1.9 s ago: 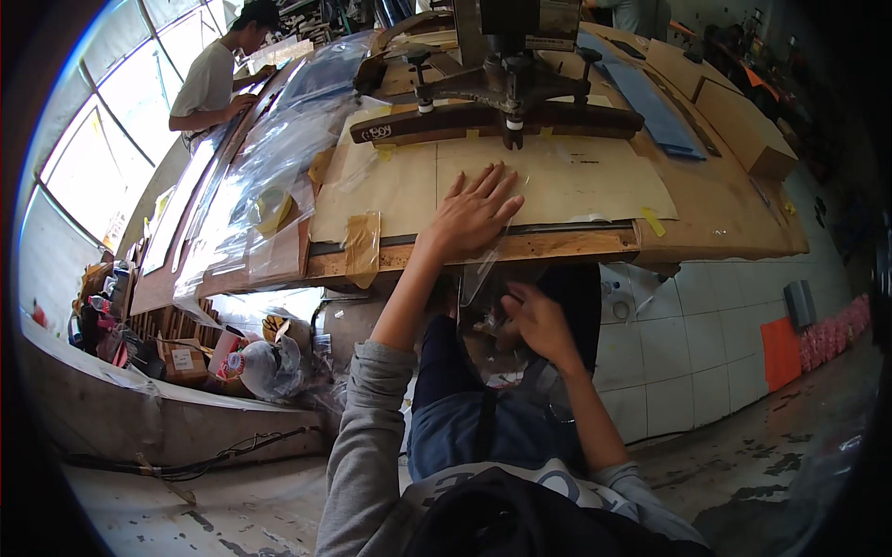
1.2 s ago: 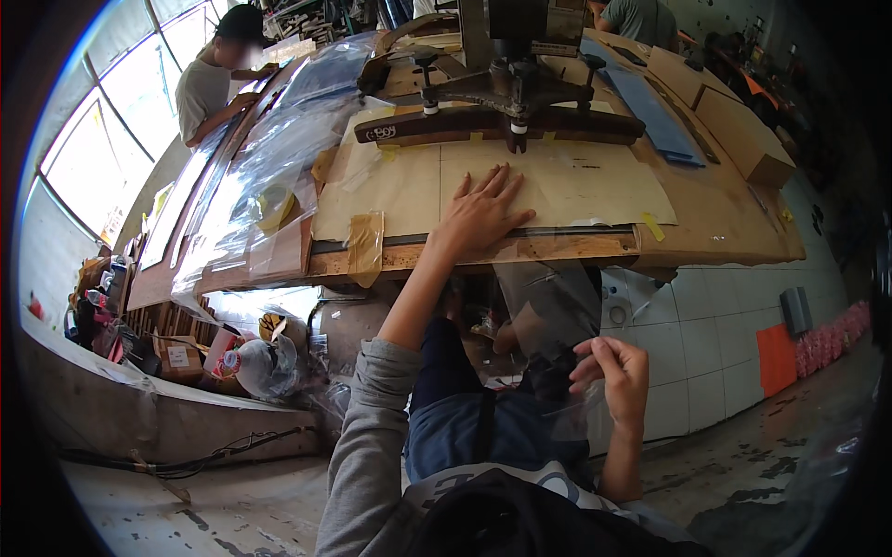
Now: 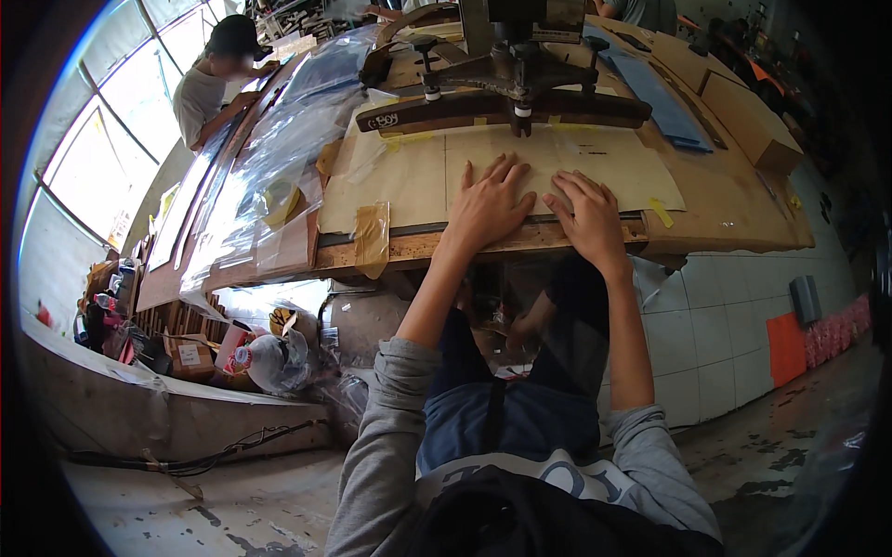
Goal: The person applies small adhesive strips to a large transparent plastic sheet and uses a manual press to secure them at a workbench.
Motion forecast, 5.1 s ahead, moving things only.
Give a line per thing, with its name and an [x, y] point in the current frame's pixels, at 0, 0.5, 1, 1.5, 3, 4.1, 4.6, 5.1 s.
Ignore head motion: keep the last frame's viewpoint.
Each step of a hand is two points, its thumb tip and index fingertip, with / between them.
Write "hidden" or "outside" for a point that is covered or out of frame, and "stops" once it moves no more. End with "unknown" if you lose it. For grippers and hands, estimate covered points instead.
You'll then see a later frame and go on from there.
left hand: [534, 197]/[522, 165] [520, 185]/[510, 160] [516, 182]/[510, 156] stops

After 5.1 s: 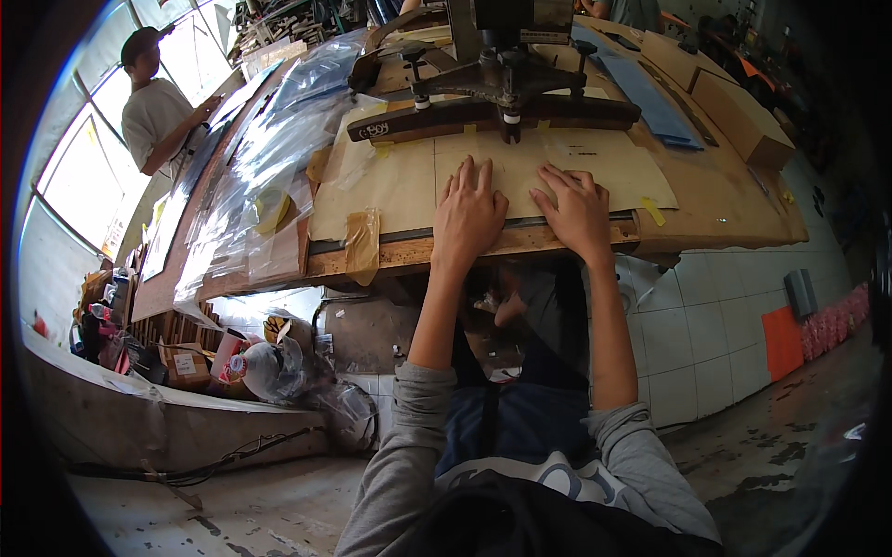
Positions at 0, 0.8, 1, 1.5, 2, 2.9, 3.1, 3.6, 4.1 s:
long transparent plastic sheet: [534, 272] [541, 258] stops
left hand: [496, 192]/[486, 164] [520, 228]/[512, 194] [516, 226]/[511, 199] [515, 218]/[511, 198] [517, 217]/[508, 171] [497, 154]/[492, 150] [497, 153]/[491, 150] [495, 176]/[484, 155] [498, 173]/[487, 142]
right hand: [534, 193]/[544, 171] [560, 166]/[566, 168] [555, 170]/[557, 149] [557, 178]/[550, 167] [559, 211]/[556, 189] [533, 166]/[533, 150] stops

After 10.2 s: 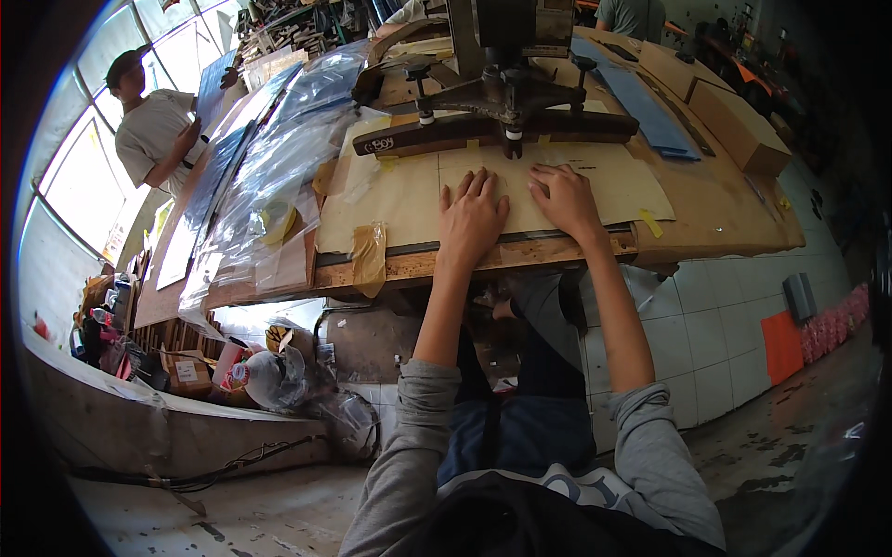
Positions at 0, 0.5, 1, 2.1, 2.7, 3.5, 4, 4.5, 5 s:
long transparent plastic sheet: [534, 274] [534, 275] [533, 273] [533, 272] [516, 323] [540, 312] [511, 254] [301, 141] [300, 185]

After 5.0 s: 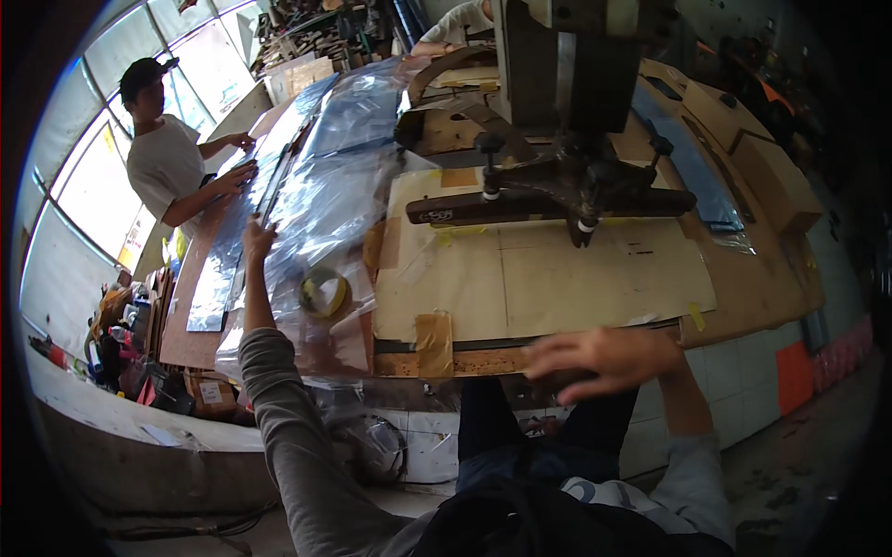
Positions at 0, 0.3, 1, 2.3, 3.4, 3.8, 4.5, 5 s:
long transparent plastic sheet: [323, 230] [301, 216] hidden hidden hidden hidden hidden hidden
long transparent plastic sheet: hidden hidden [673, 158] [681, 159] [688, 98] [667, 88] [715, 66] [646, 330]
left hand: [273, 224]/[258, 213] [240, 214]/[207, 202] [399, 326]/[386, 312] [443, 301]/[433, 280] [443, 303]/[434, 281] [440, 303]/[431, 282] [443, 303]/[432, 282] [619, 382]/[639, 337]
right hand: [564, 404]/[532, 373] [668, 367]/[662, 342] [697, 201]/[722, 207] [708, 200]/[725, 202] [707, 39]/[700, 38] [690, 14]/[688, 14] [783, 44]/[771, 29] [704, 430]/[671, 457]

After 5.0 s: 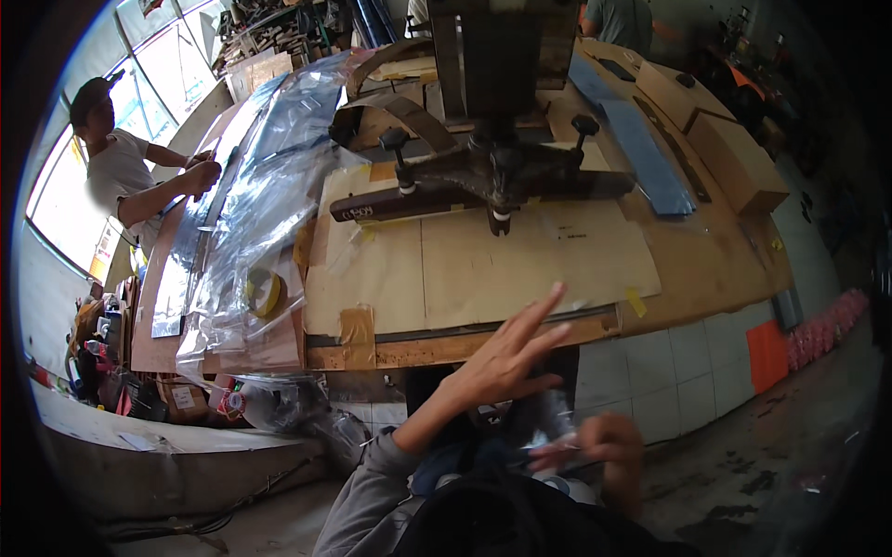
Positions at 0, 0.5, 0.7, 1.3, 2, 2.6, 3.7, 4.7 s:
long transparent plastic sheet: [574, 320] [540, 363] [534, 365] [514, 366] [501, 323] [499, 321] stops
left hand: [555, 373]/[570, 327] [444, 453]/[467, 461] [429, 466]/[460, 473] [520, 420]/[532, 413] [486, 301]/[490, 277] [476, 280]/[480, 256] stops
right hand: [641, 429]/[606, 454] [618, 292]/[627, 271] [590, 287]/[622, 263] [508, 335]/[525, 279] [532, 281]/[529, 264] [529, 276]/[524, 252] stops

